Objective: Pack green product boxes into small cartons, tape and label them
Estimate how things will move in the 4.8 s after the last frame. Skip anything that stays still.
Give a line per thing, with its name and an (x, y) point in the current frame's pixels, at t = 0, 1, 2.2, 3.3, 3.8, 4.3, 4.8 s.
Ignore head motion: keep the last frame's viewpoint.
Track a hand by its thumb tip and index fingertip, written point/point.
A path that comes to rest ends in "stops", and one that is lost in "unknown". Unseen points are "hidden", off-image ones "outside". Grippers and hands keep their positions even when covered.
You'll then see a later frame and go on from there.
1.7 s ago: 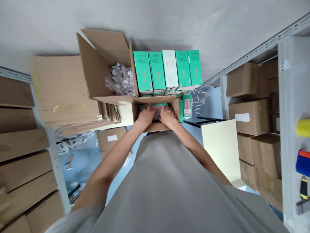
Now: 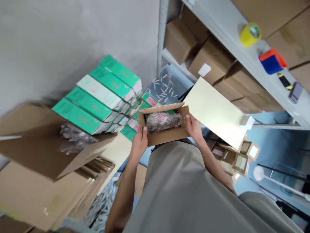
small brown carton: (164, 124) (227, 108) (224, 107) (232, 106) (227, 107) (236, 105) (248, 106)
crumpled clear plastic wrap: (163, 122) (221, 109) (218, 106) (220, 105) hidden hidden hidden
left hand: (146, 127)/(147, 124) (211, 101)/(206, 100) (223, 115)/(221, 113) (209, 105)/(218, 93) (208, 102)/(207, 103) (215, 101)/(215, 102) (285, 58)/(280, 60)
right hand: (187, 115)/(186, 122) (244, 112)/(233, 114) (228, 118)/(225, 114) (228, 114)/(234, 105) (227, 115)/(224, 113) (232, 115)/(229, 113) (266, 66)/(269, 60)

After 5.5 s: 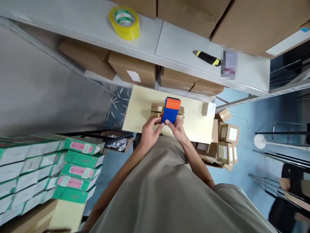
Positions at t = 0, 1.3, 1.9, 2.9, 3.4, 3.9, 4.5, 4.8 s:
small brown carton: (159, 111) (159, 113) (163, 116) (164, 115) (164, 115) (162, 116) (167, 115) (168, 113)
orange and blue tape dispenser: (170, 111) (174, 117) (170, 112) (175, 113) (198, 117) (196, 121) (197, 125) (197, 125)
left hand: (164, 123)/(163, 120) (145, 111)/(145, 114) (149, 110)/(148, 113) (152, 113)/(151, 114) (153, 109)/(149, 113) (150, 112)/(149, 113) (153, 113)/(154, 113) (160, 113)/(156, 111)
right hand: (165, 120)/(163, 114) (168, 120)/(178, 122) (163, 114)/(174, 115) (173, 116)/(181, 118) (194, 121)/(200, 121) (191, 123)/(191, 124) (179, 118)/(184, 114) (181, 112)/(181, 113)

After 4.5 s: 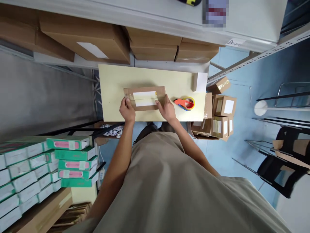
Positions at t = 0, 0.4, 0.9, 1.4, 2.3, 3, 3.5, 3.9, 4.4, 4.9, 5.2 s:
small brown carton: (145, 98) (147, 95) (144, 103) (140, 98) (133, 87) stops
orange and blue tape dispenser: (185, 104) (185, 104) (185, 104) (185, 104) (184, 101) (171, 131) (172, 135) (171, 133) (176, 112) (171, 106) (172, 107)
left hand: (127, 98)/(129, 98) (135, 97)/(130, 95) (130, 118)/(129, 114) unknown
right hand: (159, 100)/(166, 93) (160, 92)/(163, 93) (159, 117)/(158, 111) (165, 110)/(165, 103) (180, 104)/(182, 102) (172, 134)/(174, 131) (175, 140)/(177, 136) (174, 136)/(182, 133) (176, 118)/(180, 113) (171, 111)/(176, 109) (171, 112)/(176, 109)

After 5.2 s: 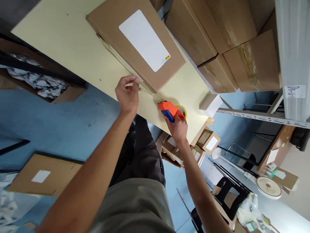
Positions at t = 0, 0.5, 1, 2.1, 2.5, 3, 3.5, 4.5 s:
small brown carton: (138, 43) (148, 43) (156, 51) (143, 62) (145, 62) (141, 60) (116, 46) (119, 47)
orange and blue tape dispenser: (171, 111) (166, 118) (186, 122) (180, 117) (178, 115) (179, 90) (134, 99) (177, 83)
left hand: (138, 79)/(136, 77) (165, 76)/(142, 52) (162, 82)/(150, 57) (155, 63)/(141, 37) (156, 65)/(140, 35) (154, 63)/(137, 30) (146, 72)/(143, 46) (142, 81)/(145, 54)
right hand: (166, 116)/(172, 117) (157, 122)/(163, 120) (177, 124)/(181, 123) unknown

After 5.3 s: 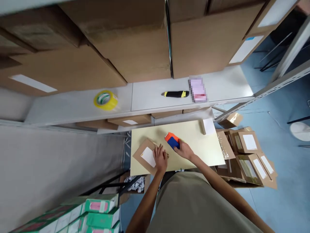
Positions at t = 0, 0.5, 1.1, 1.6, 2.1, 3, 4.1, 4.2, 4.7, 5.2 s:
small brown carton: (149, 156) (140, 171) (146, 159) (152, 152) (154, 156) (174, 149) (176, 143) (176, 143) (176, 142) (177, 145)
orange and blue tape dispenser: (172, 141) (142, 101) (139, 96) stops
left hand: (164, 150)/(163, 144) (139, 123)/(135, 108) (155, 151)/(154, 143) (162, 161)/(160, 152) (151, 141)/(146, 137) (166, 151)/(163, 157) (171, 155)/(167, 151) (171, 154)/(167, 152) (162, 144)/(161, 145) (170, 153)/(165, 145)
right hand: (175, 146)/(176, 142) (138, 112)/(141, 107) (156, 132)/(155, 123) (168, 155)/(167, 153) (172, 150)/(168, 154) (182, 147)/(187, 145) (188, 153)/(189, 141) (188, 153)/(189, 142) (188, 141)/(189, 142) (193, 152)/(193, 143)

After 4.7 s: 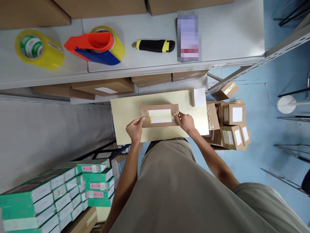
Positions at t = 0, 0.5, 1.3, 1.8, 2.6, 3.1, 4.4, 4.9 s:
white shipping label: hidden hidden hidden (199, 94) (199, 96) (196, 87) (195, 103) (156, 118)
left hand: (144, 118)/(143, 118) (153, 128)/(148, 118) (143, 112)/(140, 112) (178, 103)/(177, 100) (193, 106)/(195, 100) (194, 103)/(193, 95) (195, 99)/(193, 97) (149, 127)/(154, 126)
right hand: (172, 115)/(175, 116) (178, 126)/(179, 117) (175, 109)/(177, 108) (196, 107)/(193, 102) (203, 89)/(200, 90) (197, 80)/(197, 79) (197, 99)/(191, 96) (158, 134)/(150, 132)

